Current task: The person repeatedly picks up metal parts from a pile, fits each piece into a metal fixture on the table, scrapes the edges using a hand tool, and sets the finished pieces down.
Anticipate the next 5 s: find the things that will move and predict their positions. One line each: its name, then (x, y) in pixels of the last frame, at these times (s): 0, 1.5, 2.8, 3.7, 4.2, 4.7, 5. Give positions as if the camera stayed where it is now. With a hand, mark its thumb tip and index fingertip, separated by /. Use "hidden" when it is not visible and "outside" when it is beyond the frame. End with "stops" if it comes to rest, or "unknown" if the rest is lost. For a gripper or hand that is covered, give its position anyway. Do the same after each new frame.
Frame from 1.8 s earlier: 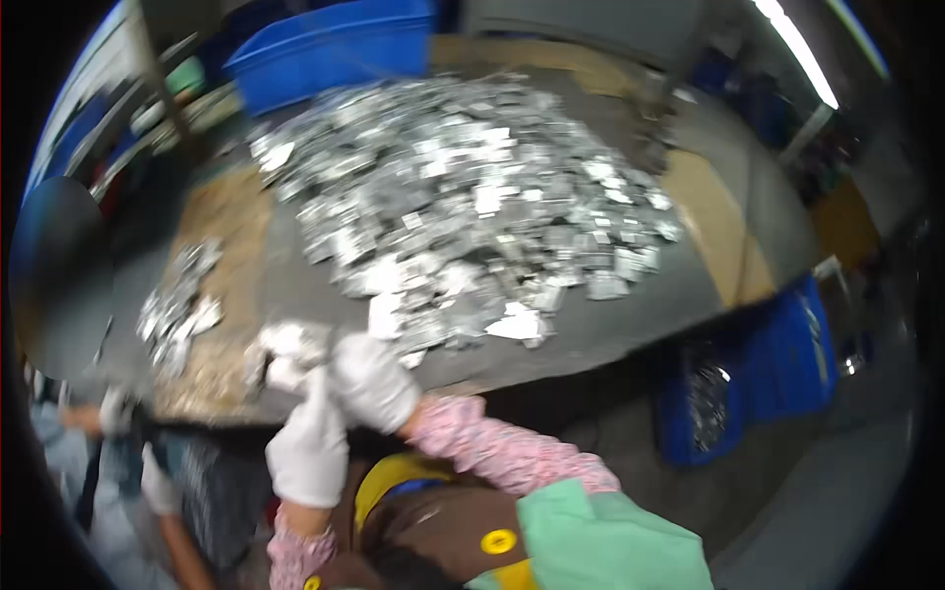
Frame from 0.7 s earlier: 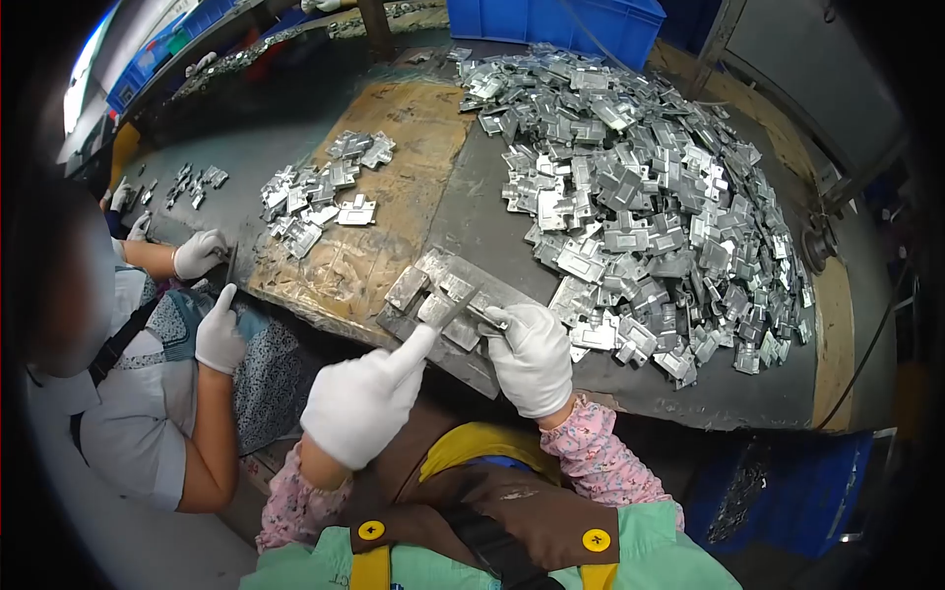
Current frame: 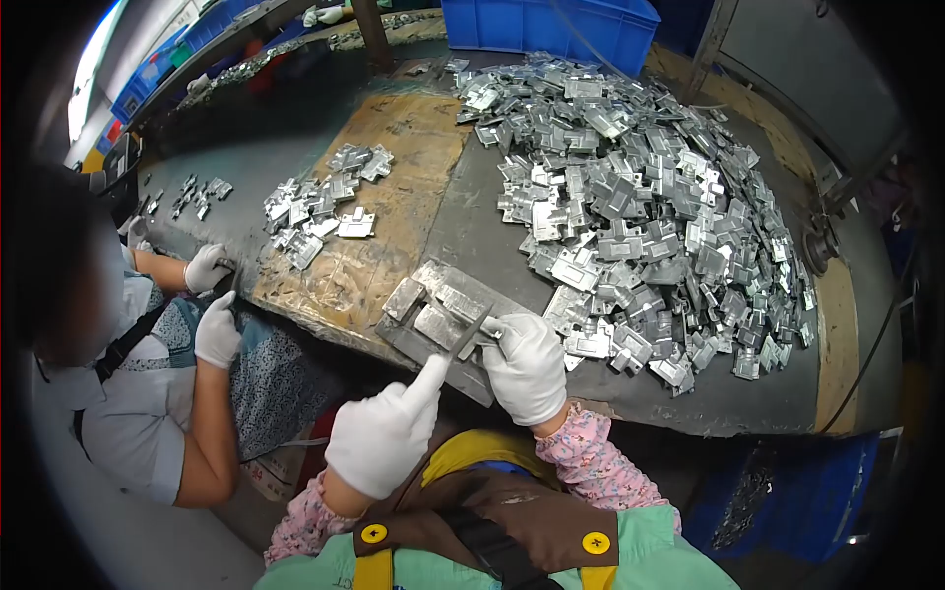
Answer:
flat metal hand file: (471, 332) (388, 315) (427, 346) (435, 328) (441, 328) (411, 321) (460, 294)
silver metal plate part: (470, 323) (338, 230) stops
silver metal plate part: hidden (532, 220) (499, 318) (465, 319) stops
left hand: (421, 394)/(436, 353) (377, 376)/(371, 340) (409, 409)/(405, 373) (397, 390)/(405, 351) (399, 393)/(408, 353) (394, 391)/(393, 354) (422, 352)/(433, 313)
right hand: (489, 341)/(486, 326) (506, 259)/(522, 223) (517, 331)/(522, 315) (477, 336)/(480, 325) (476, 335)/(482, 326) stops

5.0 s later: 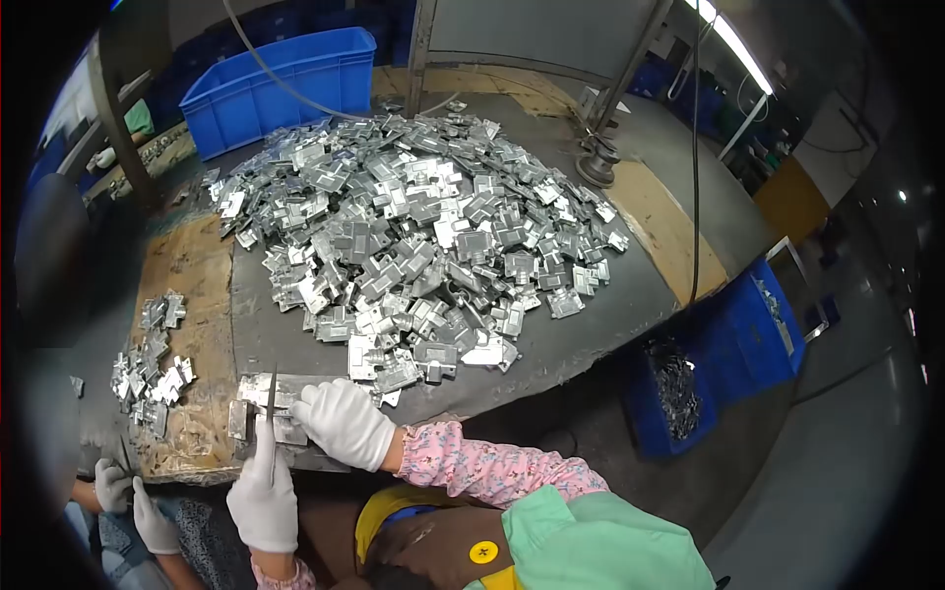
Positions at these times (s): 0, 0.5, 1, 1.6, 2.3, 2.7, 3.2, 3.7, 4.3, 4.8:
flat metal hand file: (272, 392) (269, 432) (258, 438) (253, 431) (264, 413) (268, 407) (269, 386) (269, 391) (270, 409) (270, 411)
left hand: (273, 455)/(261, 419) (274, 494)/(261, 461) (270, 499)/(248, 467) (265, 502)/(244, 463) (272, 474)/(259, 434) (277, 467)/(259, 427) (276, 445)/(263, 410) (275, 449)/(261, 413) (275, 473)/(264, 436) (278, 475)/(263, 438)
right hand: (301, 419)/(308, 414) (305, 421)/(294, 402) (313, 423)/(310, 400) (317, 421)/(309, 396) (311, 422)/(305, 405) (316, 420)/(310, 405) stops

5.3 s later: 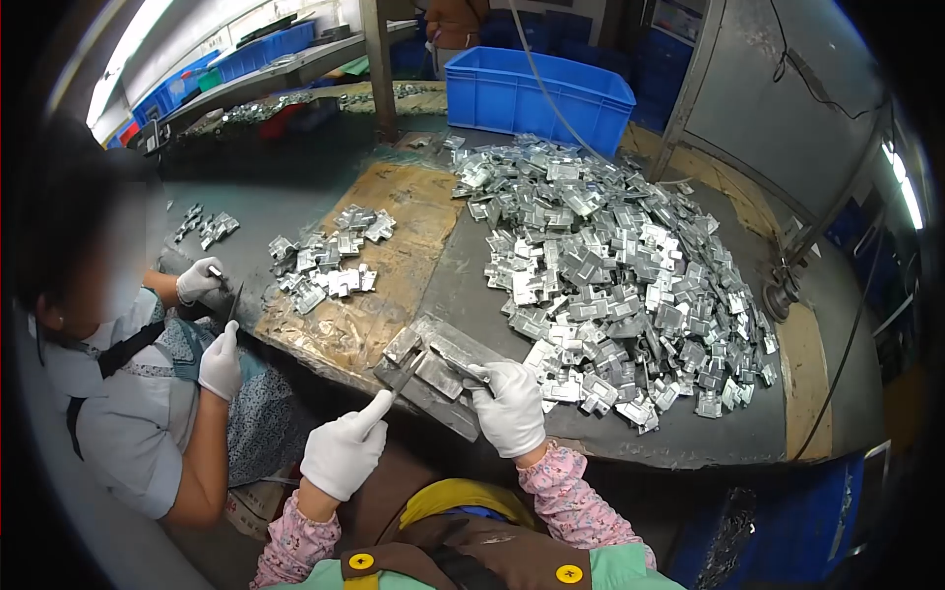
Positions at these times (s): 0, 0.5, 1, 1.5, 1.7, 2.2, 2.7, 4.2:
flat metal hand file: (409, 372) (425, 371) (465, 370) (467, 381) (460, 355) (472, 371) (478, 366) (486, 356)
left hand: (379, 424)/(387, 394) (392, 434)/(399, 393) (423, 426)/(438, 385) (428, 438)/(440, 397) (427, 412)/(438, 372) (432, 435)/(446, 388) (443, 429)/(454, 384) (452, 418)/(462, 372)

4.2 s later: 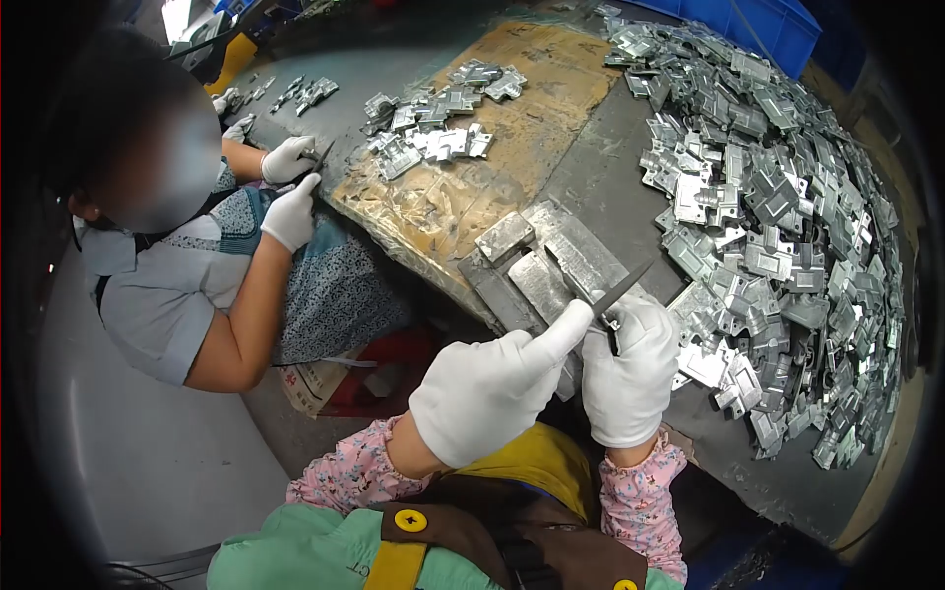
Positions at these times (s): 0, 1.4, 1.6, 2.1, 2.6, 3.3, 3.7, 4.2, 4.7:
flat metal hand file: (622, 288) (622, 298) (624, 300) (612, 294) (571, 304) (540, 263) (562, 265) (599, 303) (580, 312)
silver metal plate part: (588, 299) (572, 288) (570, 289) (572, 284) (585, 295) (586, 297) (587, 296) (583, 291) (580, 293)
left hand: (545, 365)/(580, 303) (534, 366)/(575, 311) (523, 365)/(566, 312) (508, 368)/(552, 310) (481, 377)/(527, 317) (467, 323)/(499, 277) (477, 328)/(506, 280) (506, 367)/(551, 316) (490, 385)/(533, 326)
right hand: (589, 327)/(603, 314) (586, 344)/(597, 314) (586, 347)/(596, 312) (586, 332)/(599, 309) stops

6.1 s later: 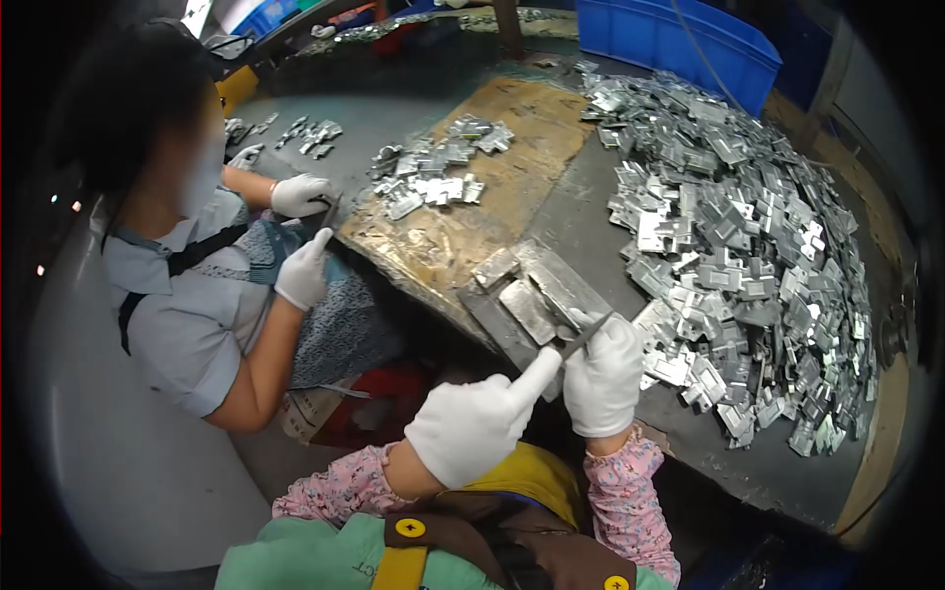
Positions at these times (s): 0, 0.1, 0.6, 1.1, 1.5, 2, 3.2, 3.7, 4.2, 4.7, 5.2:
flat metal hand file: (586, 335) (590, 329) (606, 315) (580, 338) (587, 335) (603, 318) (569, 338) (593, 323) (556, 328) (559, 284) (577, 341)
left hand: (522, 397)/(546, 345) (531, 394)/(555, 343) (544, 382)/(571, 330) (514, 403)/(544, 352) (521, 402)/(551, 350) (546, 380)/(573, 328) (528, 395)/(554, 353) (535, 379)/(564, 336) (491, 385)/(516, 342) (503, 331)/(531, 290) (513, 406)/(539, 358)
right hand: (571, 342)/(575, 317) (573, 341)/(576, 312) (572, 341)/(576, 312) (566, 346)/(573, 315) (575, 345)/(574, 316) (570, 340)/(576, 317) (573, 348)/(584, 346) (572, 340)/(583, 340) (568, 342)/(574, 322) stops

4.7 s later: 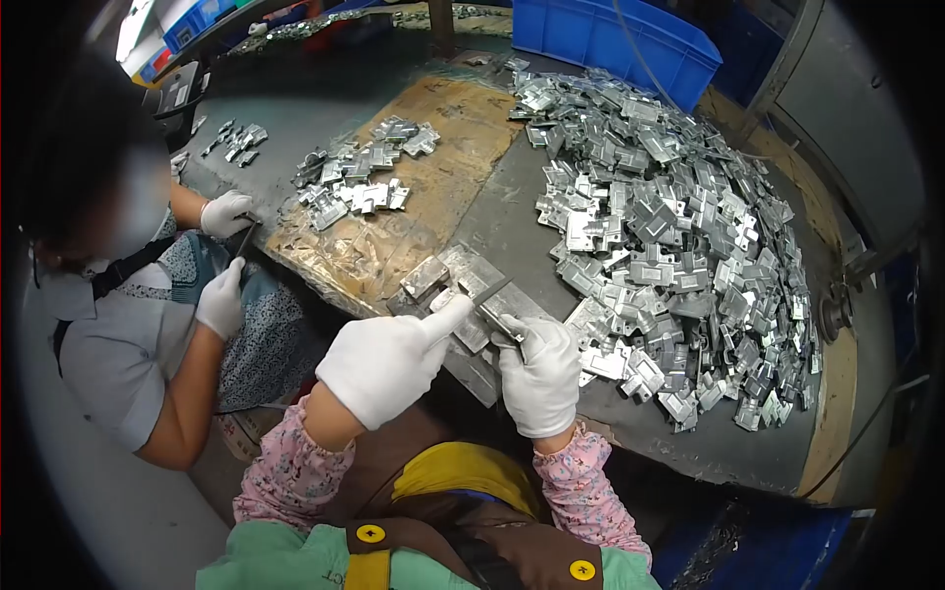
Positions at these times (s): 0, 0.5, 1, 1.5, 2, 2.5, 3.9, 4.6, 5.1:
flat metal hand file: (490, 291) (512, 345) (459, 307) (422, 311) (383, 301) (432, 335) (448, 301) (481, 286) (481, 292)
silver metal plate part: (496, 320) (492, 315) (502, 321) (543, 313) (401, 196) stops
silver metal plate part: hidden hidden hidden hidden hidden (582, 199) (486, 310) (481, 305) (487, 311)
left hand: (437, 342)/(462, 299) (454, 414)/(476, 365) (410, 374)/(424, 328) (384, 381)/(388, 337) (366, 369)/(359, 323) (397, 409)/(399, 364) (402, 377)/(419, 329) (436, 344)/(455, 307) (437, 354)/(458, 312)
right hand: (501, 346)/(507, 321) (503, 348)/(506, 321) (499, 339)/(506, 326) (524, 328)/(536, 326) (461, 249)/(472, 218) (573, 228)/(580, 231) (500, 341)/(491, 313) (497, 341)/(489, 314) (499, 340)/(491, 306)

